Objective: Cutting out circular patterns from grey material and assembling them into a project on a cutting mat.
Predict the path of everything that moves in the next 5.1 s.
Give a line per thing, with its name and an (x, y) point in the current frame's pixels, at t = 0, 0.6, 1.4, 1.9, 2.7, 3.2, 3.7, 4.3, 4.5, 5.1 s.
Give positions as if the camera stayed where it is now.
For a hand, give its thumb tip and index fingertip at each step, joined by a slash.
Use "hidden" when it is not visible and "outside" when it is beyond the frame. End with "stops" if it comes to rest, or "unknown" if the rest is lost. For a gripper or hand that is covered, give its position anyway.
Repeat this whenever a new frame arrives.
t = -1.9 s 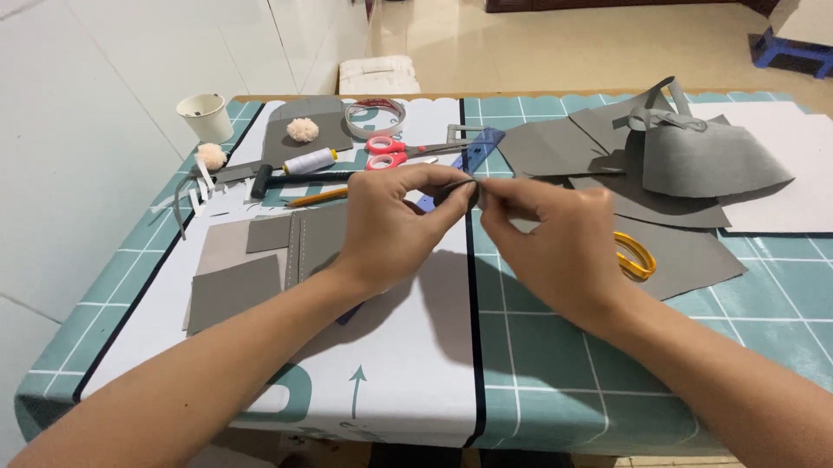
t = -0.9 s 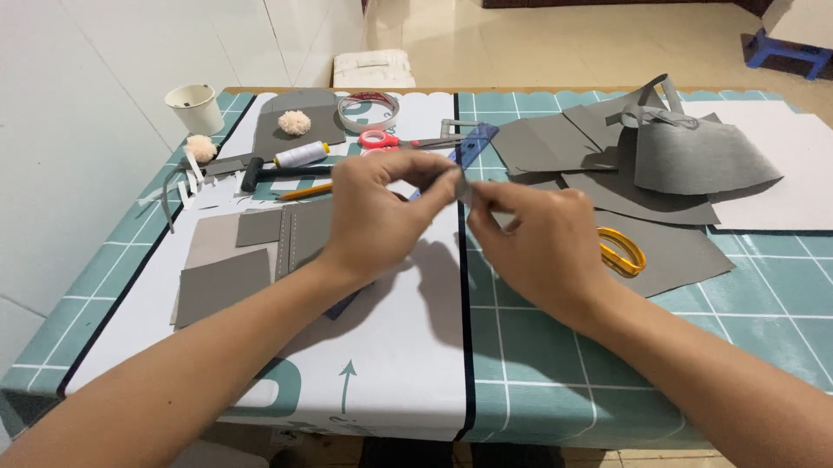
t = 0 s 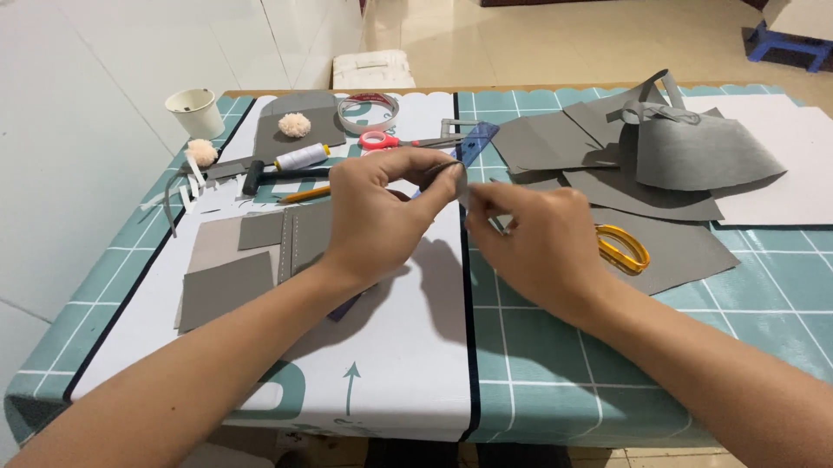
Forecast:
small grey disc: (446, 174) (455, 172) (458, 174) (460, 174) (453, 198) (458, 234) (455, 226) stops
small teal-backed sandpaper piece: (465, 190) (474, 183) (496, 138) (487, 179) (473, 187) (493, 172) (501, 217) stops
left hand: (460, 170)/(458, 162) (460, 166)/(461, 152) (462, 179)/(465, 169) (469, 185)/(467, 177) (452, 195)/(464, 180) (465, 222)/(458, 191) (457, 105)/(455, 100) (462, 118)/(466, 109) (457, 119)/(462, 106) (457, 122)/(449, 98)
right hand: (476, 198)/(473, 190) (475, 182)/(464, 188) (508, 148)/(505, 158) (485, 179)/(484, 176) (477, 201)/(479, 191) (492, 172)/(493, 165) (496, 147)/(477, 120) (497, 131)/(466, 121) stops

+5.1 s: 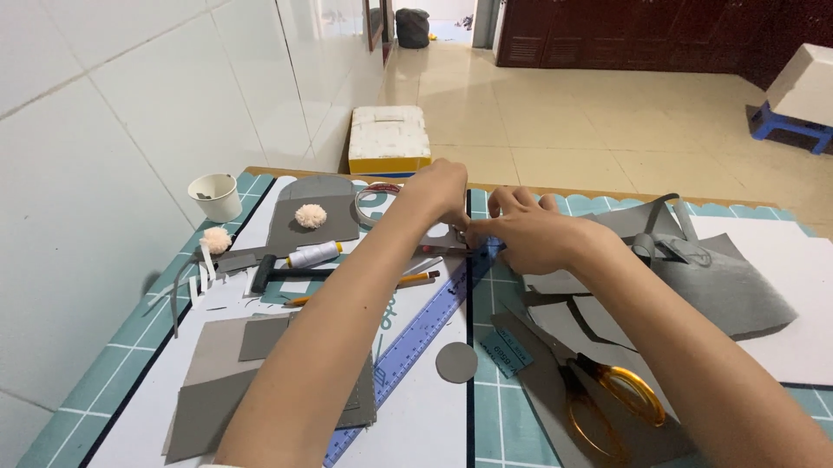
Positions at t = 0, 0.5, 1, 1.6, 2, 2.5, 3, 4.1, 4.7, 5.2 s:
small grey disc: (457, 363) (457, 363) (457, 363) (463, 365) (469, 349) (469, 347) (474, 352) (471, 336) stops
small teal-backed sandpaper piece: (505, 351) (505, 351) (505, 351) (505, 350) (507, 357) (509, 366) (535, 375) (509, 330) (502, 347) (493, 336)
left hand: (467, 231)/(461, 205) (440, 214)/(434, 199) (432, 195)/(444, 198) (465, 354)/(455, 338) (458, 360)/(455, 354) (467, 360)/(478, 347) (477, 365)/(486, 360) (478, 346)/(486, 336) stops
right hand: (506, 253)/(470, 234) (506, 253)/(467, 232) (507, 260)/(481, 241) (514, 374)/(504, 351) (516, 372)/(508, 349) (511, 389)/(501, 349) (505, 389)/(490, 342) (522, 354)/(509, 323) (513, 358)/(501, 333) (508, 358)/(506, 345)

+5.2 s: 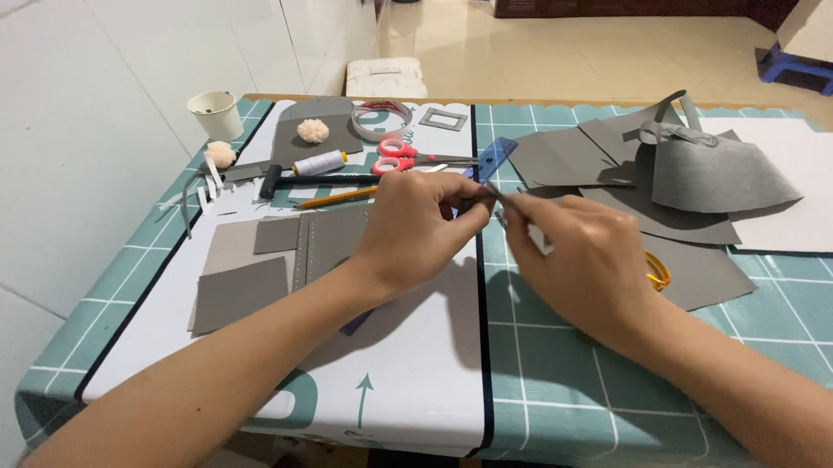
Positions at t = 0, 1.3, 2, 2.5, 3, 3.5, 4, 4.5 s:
small grey disc: (478, 198) (482, 199) (476, 180) (487, 205) (487, 201) (489, 190) (493, 195) (491, 185)
small teal-backed sandpaper piece: (501, 200) (508, 193) (509, 204) (522, 186) (513, 196) (517, 197) (515, 207) (524, 184)
left hand: (485, 200)/(491, 194) (492, 193)/(496, 191) (485, 188)/(487, 159) (501, 206)/(504, 202) (485, 198)/(504, 189) (491, 188)/(493, 184) (495, 187)/(496, 187) (500, 192)/(500, 180)
right hand: (516, 208)/(514, 202) (522, 203)/(525, 214) (518, 210)/(546, 243) (528, 194)/(536, 216) (526, 197)/(537, 223) (524, 206)/(544, 233) (523, 216)/(522, 230) (528, 191)/(553, 228)

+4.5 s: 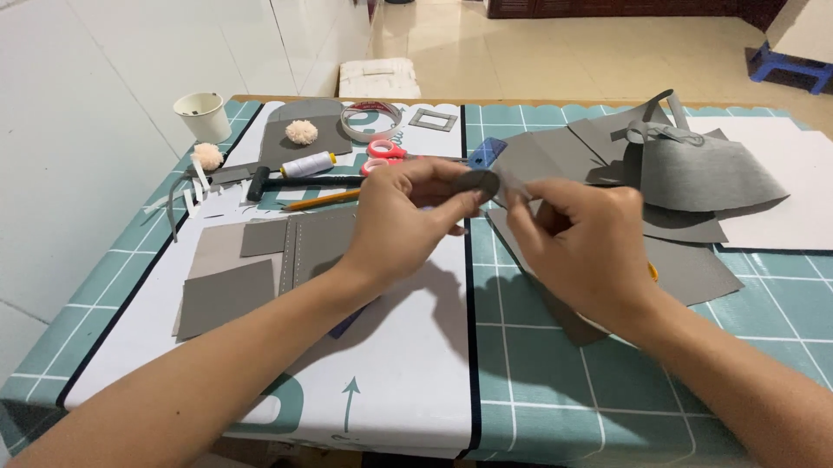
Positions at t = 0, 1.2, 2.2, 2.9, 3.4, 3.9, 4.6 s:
small grey disc: (476, 186) (478, 196) (471, 187) (475, 200) (476, 211) stops
small teal-backed sandpaper piece: (510, 185) (507, 204) (480, 223) (512, 187) (506, 198) (507, 200) (505, 217)
left hand: (485, 193)/(486, 181) (487, 191)/(491, 188) (482, 186)/(480, 177) (491, 203)/(486, 205) (481, 213)/(485, 210) stops
right hand: (514, 192)/(539, 229) (520, 206)/(542, 238) (492, 229)/(530, 260) (508, 198)/(548, 242) (518, 208)/(510, 212) (516, 216)/(511, 218) (511, 218)/(513, 224)

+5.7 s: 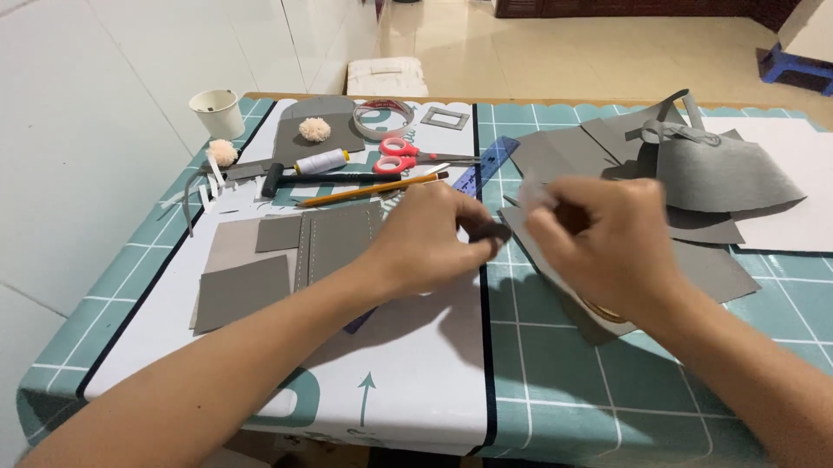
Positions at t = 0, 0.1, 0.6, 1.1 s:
small grey disc: (489, 234) (492, 230) (490, 190) (495, 191)
small teal-backed sandpaper piece: (535, 198) (544, 202) (520, 216) (514, 214)
left hand: (492, 234)/(497, 231) (497, 233)/(499, 230) (500, 198)/(499, 192) (503, 201)/(508, 186)
right hand: (535, 211)/(539, 238) (542, 213)/(550, 240) (530, 227)/(527, 241) (520, 213)/(546, 248)

